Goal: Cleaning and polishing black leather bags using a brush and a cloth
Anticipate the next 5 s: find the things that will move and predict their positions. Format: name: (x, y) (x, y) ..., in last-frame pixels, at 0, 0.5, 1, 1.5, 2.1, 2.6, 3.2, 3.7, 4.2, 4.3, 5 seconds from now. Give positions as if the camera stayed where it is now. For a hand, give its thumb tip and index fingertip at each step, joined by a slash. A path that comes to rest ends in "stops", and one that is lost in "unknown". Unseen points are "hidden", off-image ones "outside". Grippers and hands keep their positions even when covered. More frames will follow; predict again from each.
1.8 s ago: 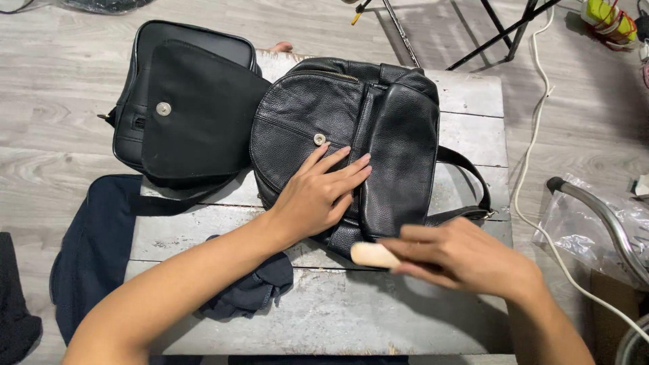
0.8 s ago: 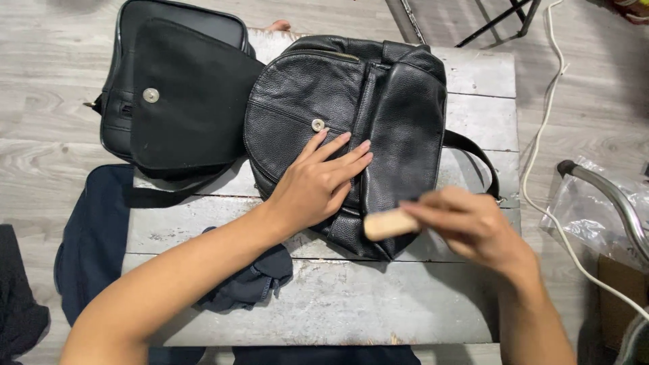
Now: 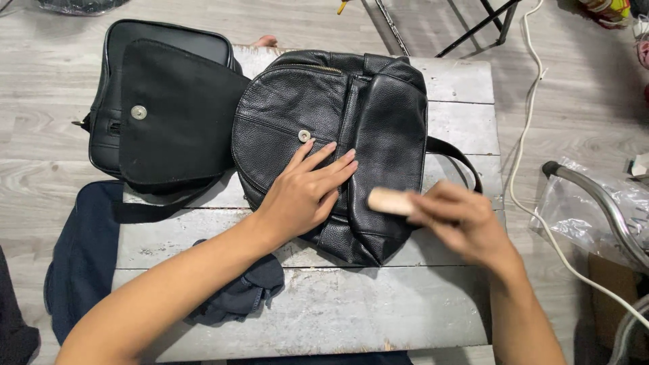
wooden cleaning brush: (402, 204) (409, 173) (391, 186) (407, 155) (401, 148) (383, 172) (460, 122) (458, 105) (455, 120) (455, 121) (459, 125)
dark navy polishing cloth: (240, 287) (240, 287) (240, 287) (240, 287) (240, 287) (240, 287) (240, 287) (243, 277) (248, 282) (255, 278) (391, 218)
left hand: (333, 184)/(358, 162) (333, 185)/(357, 162) (332, 185)/(358, 161) (333, 186)/(356, 163) (333, 187)/(355, 168) (334, 188)/(354, 169) (333, 193)/(345, 171) (245, 294)/(245, 237) (245, 286)/(265, 243) (246, 284)/(276, 235) (362, 245)/(390, 208)
right hand: (414, 217)/(406, 200) (415, 188)/(413, 173) (401, 198)/(399, 181) (411, 172)/(410, 154) (406, 165)/(406, 145) (394, 183)/(390, 163) (456, 138)/(466, 115) (467, 119)/(466, 100) (454, 128)/(463, 111) (458, 125)/(470, 106) (377, 234)/(370, 177)

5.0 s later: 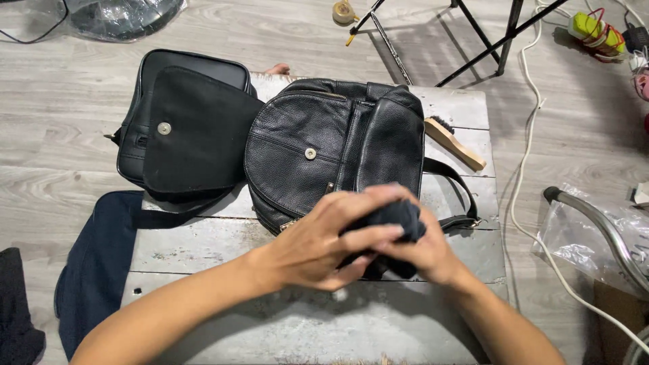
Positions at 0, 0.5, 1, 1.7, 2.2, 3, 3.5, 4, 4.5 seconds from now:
dark navy polishing cloth: (392, 229) (396, 111) (397, 114) (413, 134) (402, 209) (397, 212) (402, 144) (395, 178) (389, 208)
left hand: (365, 255)/(392, 219) (363, 227)/(354, 169) stops
right hand: (380, 245)/(374, 191) (377, 130)/(392, 107) (388, 131)/(395, 105) (411, 152)/(418, 127) (397, 224)/(412, 208) (391, 232)/(397, 205) (394, 164)/(409, 145) (390, 195)/(400, 174) (384, 224)/(388, 203)

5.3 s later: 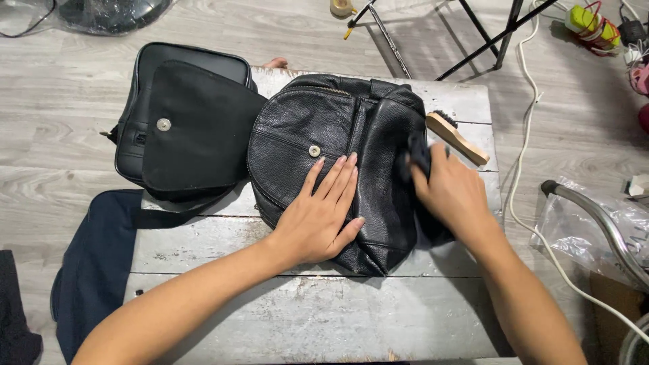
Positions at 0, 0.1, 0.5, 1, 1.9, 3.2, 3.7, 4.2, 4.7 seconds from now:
wooden cleaning brush: (457, 139) (457, 139) (457, 139) (457, 139) (457, 139) (457, 139) (457, 139) (450, 140) (433, 165)
dark navy polishing cloth: (420, 158) (427, 125) (405, 220) (387, 261) (415, 183) (379, 184) (243, 231) (242, 274) (242, 274)
left hand: (365, 220)/(357, 168) (365, 220)/(357, 169) (363, 217)/(357, 167) (355, 213)/(359, 167) (350, 214)/(378, 177) (363, 240)/(356, 156) (233, 259)/(259, 224) (263, 191)/(259, 172) (270, 177)/(246, 194)
right hand: (413, 171)/(433, 161) (414, 136)/(438, 132) (403, 236)/(409, 212) (390, 278)/(380, 236) (408, 197)/(430, 181) (365, 200)/(373, 161) (457, 144)/(475, 121) (466, 143)/(470, 138) (404, 186)/(438, 196)

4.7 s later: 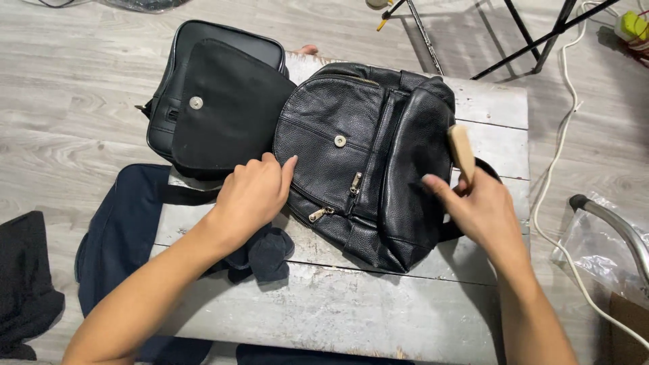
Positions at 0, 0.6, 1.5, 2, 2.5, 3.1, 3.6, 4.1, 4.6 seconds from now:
wooden cleaning brush: (464, 159) (500, 130) (463, 151) (461, 151) (459, 151) (414, 192) (331, 208) (345, 212) (372, 221)
black pebbled leather backpack: (365, 160) (380, 151) (387, 140) (389, 140) (388, 138) (384, 137) stops
left hand: (293, 163)/(268, 179) (314, 177)/(290, 196) (370, 214)/(361, 207) (404, 207)/(401, 202) (387, 194)/(394, 185) (329, 161)/(341, 146) (314, 142)/(333, 128) (331, 158)/(343, 132) (339, 166)/(347, 135)
right hand: (427, 182)/(462, 196) (446, 160)/(481, 161) (427, 160)/(461, 177) (427, 162)/(461, 177) (428, 167)/(461, 177) (406, 208)/(422, 196) (352, 215)/(334, 190) (366, 223)/(352, 192) (395, 236)/(386, 204)

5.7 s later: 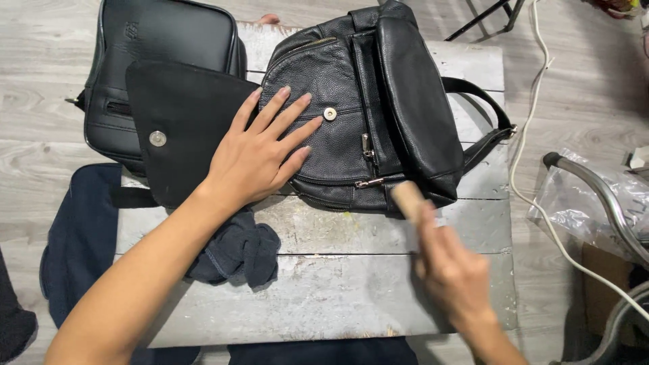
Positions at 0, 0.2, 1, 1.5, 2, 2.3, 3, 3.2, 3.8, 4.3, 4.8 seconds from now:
wooden cleaning brush: (416, 211) (409, 219) (419, 225) (415, 197) (426, 187) (454, 205) (429, 185) (466, 210) (462, 209) (427, 212) (346, 202)
right hand: (430, 229)/(430, 200) (428, 235)/(427, 207) (438, 229)/(433, 213) (438, 199)/(418, 185) (449, 200)/(434, 179) (475, 215)/(456, 197) (455, 198)/(439, 178) (488, 218)/(473, 196) (478, 220)/(469, 200) (443, 229)/(436, 203) (366, 216)/(346, 191)

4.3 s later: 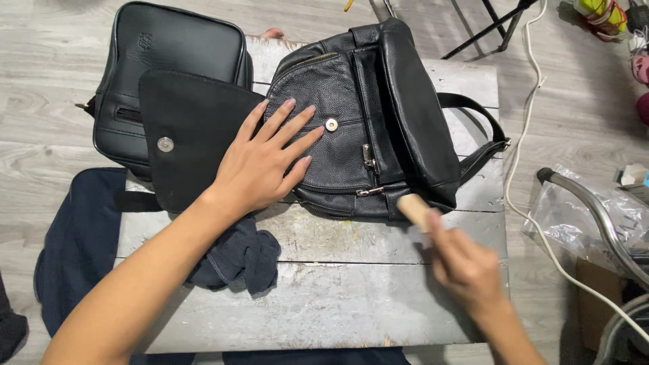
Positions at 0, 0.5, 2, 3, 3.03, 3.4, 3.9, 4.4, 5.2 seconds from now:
wooden cleaning brush: (424, 220) (346, 209) (386, 225) (375, 219) (367, 224) (386, 222) (383, 221) (376, 224) (317, 283)
left hand: (309, 159)/(319, 124) (307, 156)/(319, 125) (306, 155)/(319, 124) (306, 154)/(319, 123) (306, 154)/(319, 123) (306, 155)/(319, 124) (306, 156)/(319, 125) (305, 156)/(318, 124) (215, 285)/(252, 232)
right hand: (440, 237)/(433, 212) (365, 223)/(346, 198) (399, 243)/(399, 213) (376, 238)/(378, 210) (371, 241)/(373, 212) (396, 237)/(398, 210) (393, 236)/(399, 208) (386, 240)/(390, 212) (331, 290)/(311, 279)

